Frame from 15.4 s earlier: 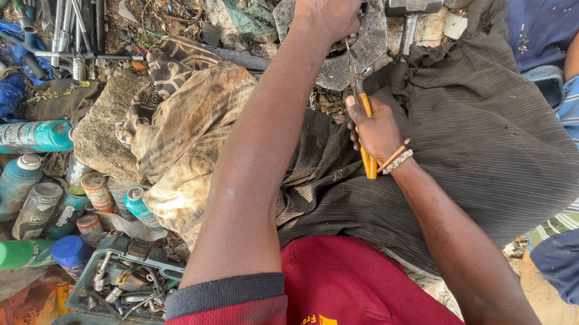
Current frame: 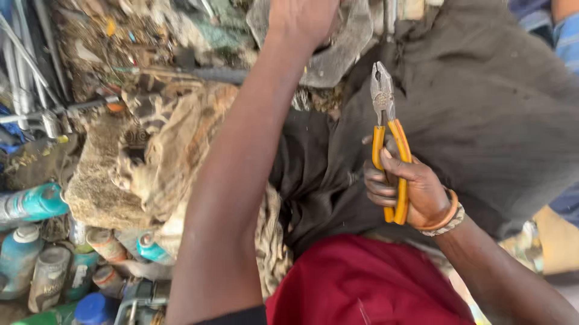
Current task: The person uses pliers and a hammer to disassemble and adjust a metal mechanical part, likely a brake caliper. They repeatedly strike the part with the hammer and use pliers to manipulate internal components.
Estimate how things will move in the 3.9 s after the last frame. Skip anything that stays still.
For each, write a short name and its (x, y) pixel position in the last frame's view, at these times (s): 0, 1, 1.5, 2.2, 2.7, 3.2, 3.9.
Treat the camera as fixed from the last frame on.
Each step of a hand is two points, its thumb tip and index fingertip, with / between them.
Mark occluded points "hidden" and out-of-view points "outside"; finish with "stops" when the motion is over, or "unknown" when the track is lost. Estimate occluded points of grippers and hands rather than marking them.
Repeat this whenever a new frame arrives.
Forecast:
yellow-handled pliers: (387, 135) (436, 83) (404, 44) outside outside outside outside
right hand: (385, 157)/(375, 145) (381, 99)/(412, 78) (371, 101)/(408, 58) (390, 46)/(417, 9) (356, 4)/outside (360, 2)/outside (358, 15)/outside

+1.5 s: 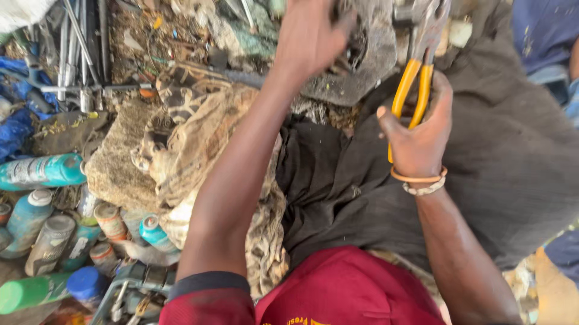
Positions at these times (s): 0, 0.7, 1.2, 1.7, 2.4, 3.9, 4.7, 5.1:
yellow-handled pliers: (419, 69) (431, 33) (403, 12) (403, 17) (395, 23) (436, 40) (369, 20) (374, 6)
metal mechanical part: hidden (374, 24) (368, 17) (376, 18) (375, 25) (376, 25) (326, 51) (337, 44)
right hand: (382, 116)/(421, 82) (404, 70)/(432, 42) (377, 31)/(414, 12) (381, 29)/(408, 13) (378, 40)/(411, 11) (414, 52)/(428, 41) (336, 48)/(380, 11) (353, 31)/(371, 2)

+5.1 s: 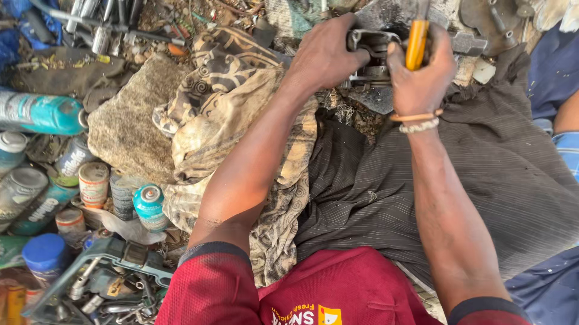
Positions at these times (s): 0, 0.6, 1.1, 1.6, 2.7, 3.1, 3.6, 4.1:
yellow-handled pliers: (418, 34) (421, 62) (418, 55) (414, 40) (422, 77) (411, 67) (452, 64) (477, 87)
metal mechanical part: (373, 56) (369, 58) (376, 50) (365, 51) (371, 52) (374, 53) (388, 51) (389, 47)
left hand: (360, 59)/(357, 31) (338, 51)/(354, 24) (343, 18)/(344, 26) (343, 46)/(343, 31) unknown
right hand: (391, 49)/(417, 29) (396, 69)/(414, 57) (394, 60)/(413, 45) (387, 48)/(406, 34) (411, 83)/(430, 59) (407, 80)/(422, 56) (440, 74)/(461, 56) (454, 86)/(473, 72)

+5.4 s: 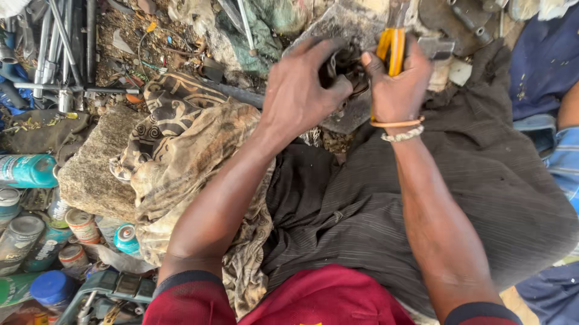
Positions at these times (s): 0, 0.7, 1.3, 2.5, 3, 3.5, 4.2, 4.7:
yellow-handled pliers: (393, 42) (382, 41) (386, 35) (400, 132) stops
metal mechanical part: (346, 69) (332, 62) (345, 58) (356, 64) (369, 61) (339, 54) stops
beige patterned rag: (194, 153) (194, 153) (194, 153) (194, 153) (194, 153) (194, 153) (218, 179) (178, 179)
left hand: (334, 83)/(338, 38) (304, 61)/(298, 43) (314, 44)/(301, 32) (331, 52)/(325, 37) (356, 54)/(355, 37) (148, 115)/(134, 102) (168, 171)/(161, 175) (266, 103)/(273, 95)
right hand: (365, 54)/(379, 41) (344, 60)/(353, 45) (339, 56)/(346, 45) (358, 62)/(364, 56) (377, 60)/(380, 56) (466, 90)/(458, 85) (366, 187)/(369, 165) (415, 145)/(426, 133)

